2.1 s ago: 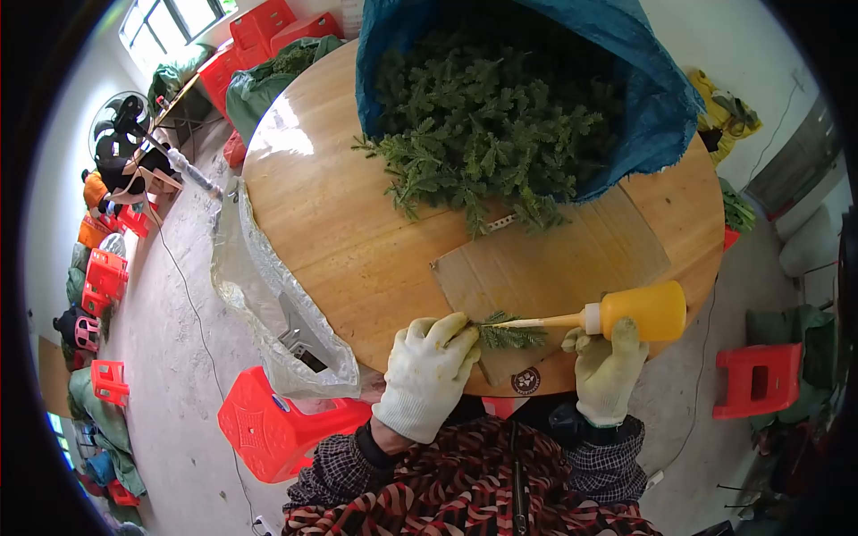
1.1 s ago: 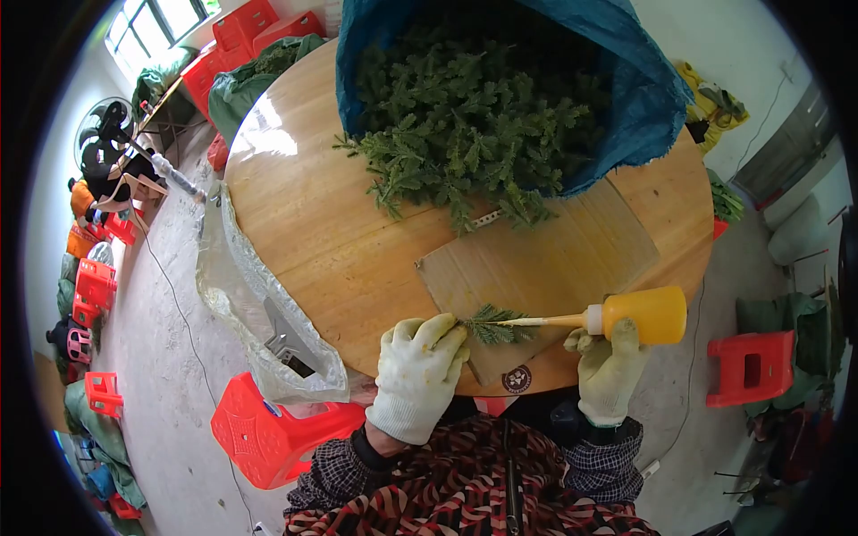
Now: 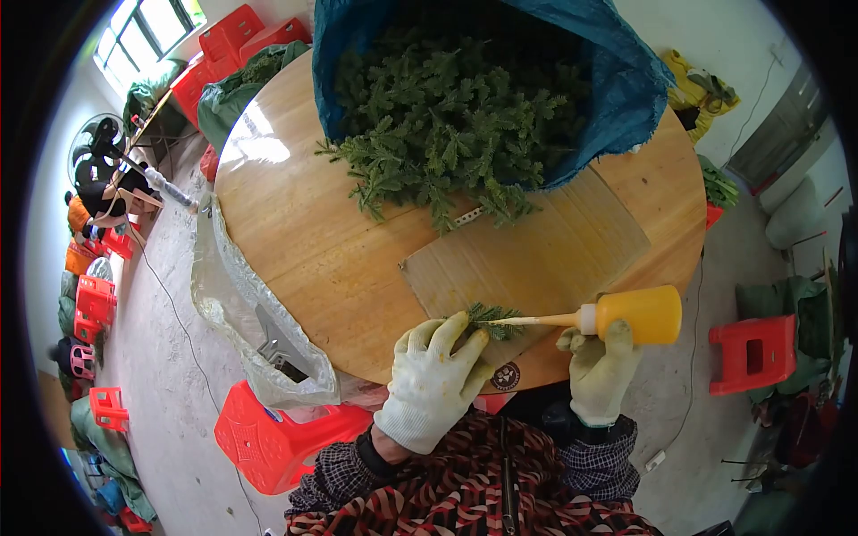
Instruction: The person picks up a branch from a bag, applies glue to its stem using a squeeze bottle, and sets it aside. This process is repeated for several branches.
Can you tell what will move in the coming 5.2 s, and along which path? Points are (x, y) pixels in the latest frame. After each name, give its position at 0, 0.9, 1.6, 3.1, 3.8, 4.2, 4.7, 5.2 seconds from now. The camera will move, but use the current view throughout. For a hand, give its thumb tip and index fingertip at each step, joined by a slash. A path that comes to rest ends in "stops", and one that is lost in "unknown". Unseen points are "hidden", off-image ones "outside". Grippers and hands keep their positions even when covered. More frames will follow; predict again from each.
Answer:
yellow squeeze glue bottle: (634, 316) (652, 318) (652, 319) hidden (666, 325) stops
small green fir sprig: hidden (496, 321) hidden (494, 320) (491, 324) (437, 312) (233, 328) hidden
right hand: (622, 318)/(610, 304) (638, 319)/(626, 306) (643, 321)/(626, 306) unknown

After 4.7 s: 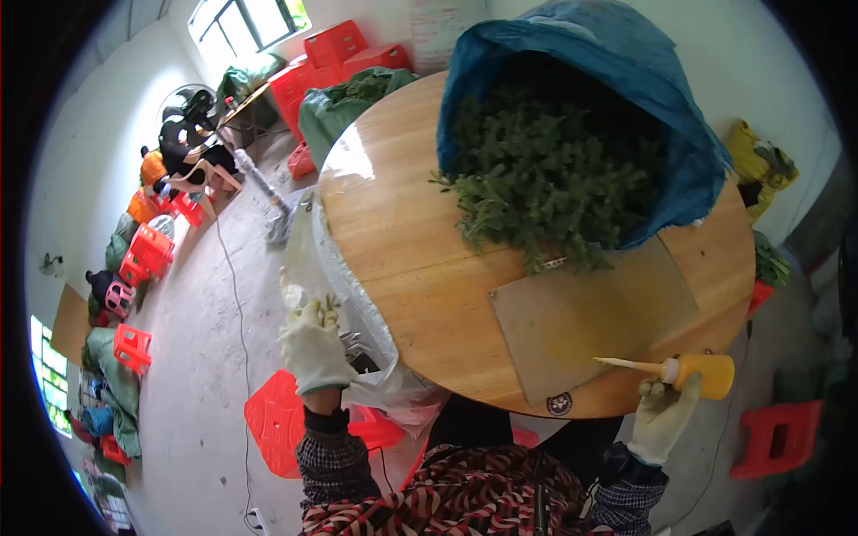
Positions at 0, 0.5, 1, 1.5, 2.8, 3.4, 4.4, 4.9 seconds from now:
yellow squeeze glue bottle: (700, 375) (704, 376) (704, 377) hidden (703, 374) (686, 341) (647, 306) (656, 301)
small green fir sprig: hidden hidden hidden hidden (557, 334) (550, 328) (541, 325) (541, 323)
left hand: (324, 315)/(314, 304) (539, 309)/(537, 295) (593, 290)/(592, 276) (587, 279)/(561, 274) (523, 367)/(510, 349) (548, 387)/(542, 345) stops

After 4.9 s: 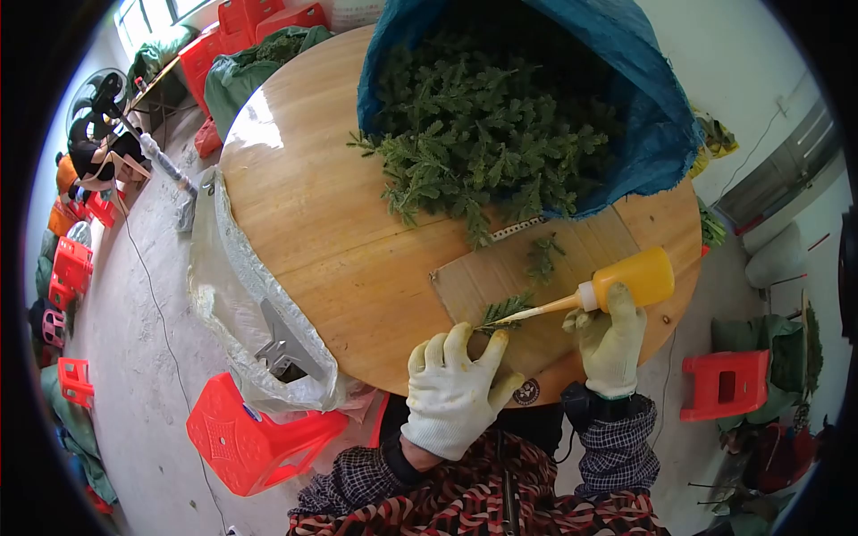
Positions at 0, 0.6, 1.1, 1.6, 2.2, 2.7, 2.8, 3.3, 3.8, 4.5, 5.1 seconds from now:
yellow squeeze glue bottle: (630, 280) (644, 277) (650, 275) (654, 274) (661, 278) (663, 297) (665, 300) (666, 303) (671, 307) stops
small green fir sprig: (504, 314) (503, 312) (501, 312) (502, 311) (504, 309) (490, 320) (460, 305) (252, 308) stops
small green fir sprig: (543, 256) (543, 256) (543, 256) (543, 256) (543, 256) (543, 256) (543, 256) (543, 256) (543, 256) (554, 255) (528, 316)
left hand: (515, 378)/(498, 338) (515, 381)/(501, 341) (515, 381)/(502, 341) (514, 380)/(502, 341) (515, 380)/(501, 342) (476, 365)/(478, 356) (460, 361)/(463, 350) (367, 330)/(358, 309) (534, 301)/(510, 295) (548, 292)/(538, 280) (498, 350)/(508, 336)
right hand: (622, 284)/(598, 281) (635, 277)/(613, 276) (642, 274)/(619, 272) (645, 272)/(626, 271) (653, 276)/(636, 271) (665, 289)/(650, 284) (663, 293)/(648, 287) (667, 297)/(651, 292) (674, 301)/(656, 295) stops

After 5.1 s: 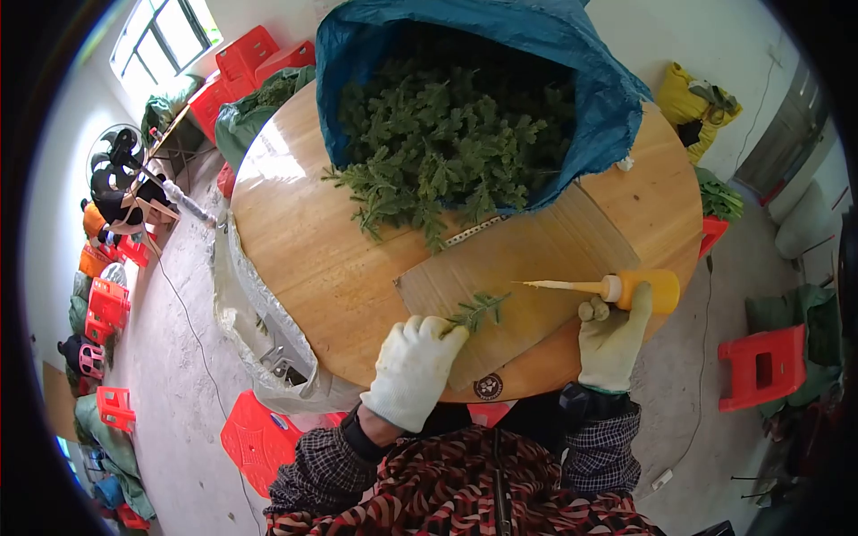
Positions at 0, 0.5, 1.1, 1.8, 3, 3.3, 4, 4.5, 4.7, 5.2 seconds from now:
yellow squeeze glue bottle: (643, 291) (621, 282) (596, 271) (608, 265) (591, 223) (586, 213) (605, 213) (612, 215) (620, 218) (624, 223)
small green fir sprig: (480, 311) (477, 309) (474, 308) (472, 308) (472, 308) (470, 309) (474, 308) (475, 307) (475, 307) (467, 298)
right hand: (645, 283)/(626, 276) (613, 280)/(591, 279) (580, 275)/(564, 275) (595, 267)/(577, 267) (577, 232)/(561, 242) (572, 220)/(560, 230) (593, 216)/(579, 227) (603, 217)/(589, 226) (610, 218)/(596, 225) unknown

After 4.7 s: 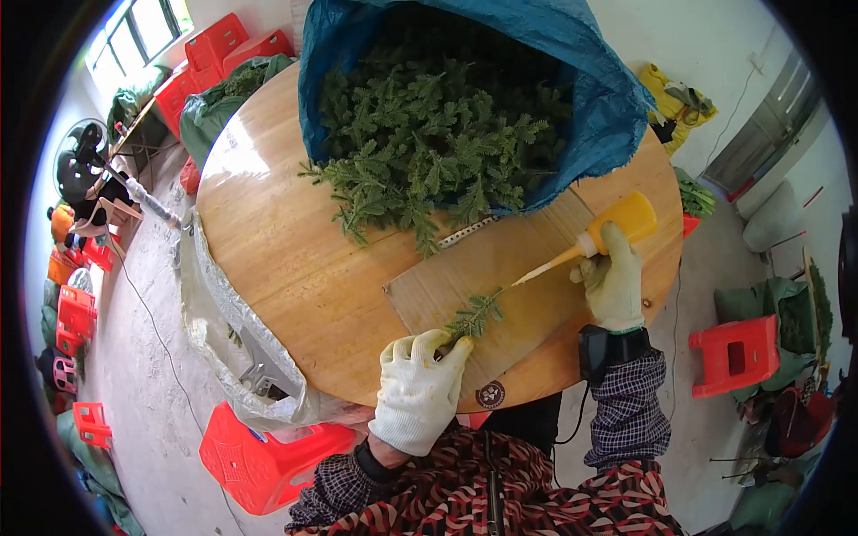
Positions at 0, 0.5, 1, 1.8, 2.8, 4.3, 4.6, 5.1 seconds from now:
yellow squeeze glue bottle: (619, 224) (622, 228) (624, 233) (623, 234) (625, 234) (630, 271) (625, 270) (592, 277)
small green fir sprig: (476, 315) (465, 305) (471, 312) (329, 297) hidden hidden hidden hidden
left hand: (454, 368)/(466, 343) (453, 344)/(441, 328) (444, 335)/(437, 326) (309, 334)/(303, 334) (356, 229)/(341, 233) (479, 379)/(471, 342) stops

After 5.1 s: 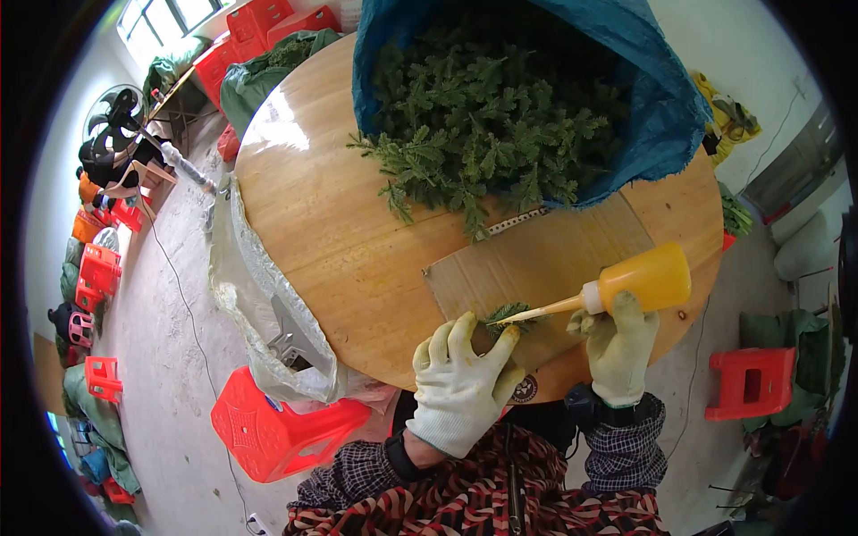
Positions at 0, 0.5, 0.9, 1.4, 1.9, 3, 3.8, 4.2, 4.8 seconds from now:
yellow squeeze glue bottle: (641, 281) (629, 287) (638, 291) (655, 287) (663, 287) (673, 294) (682, 297) stops
small green fir sprig: (509, 320) (508, 318) (508, 320) (510, 318) (512, 317) (518, 315) (509, 328) (297, 271) (257, 322)
right hand: (628, 288)/(606, 282) (607, 295)/(595, 284) (617, 300)/(604, 289) (638, 291)/(623, 285) (648, 291)/(635, 282) (661, 292)/(643, 289) (677, 292)/(664, 284) (679, 295)/(667, 287) (679, 296)/(660, 291)

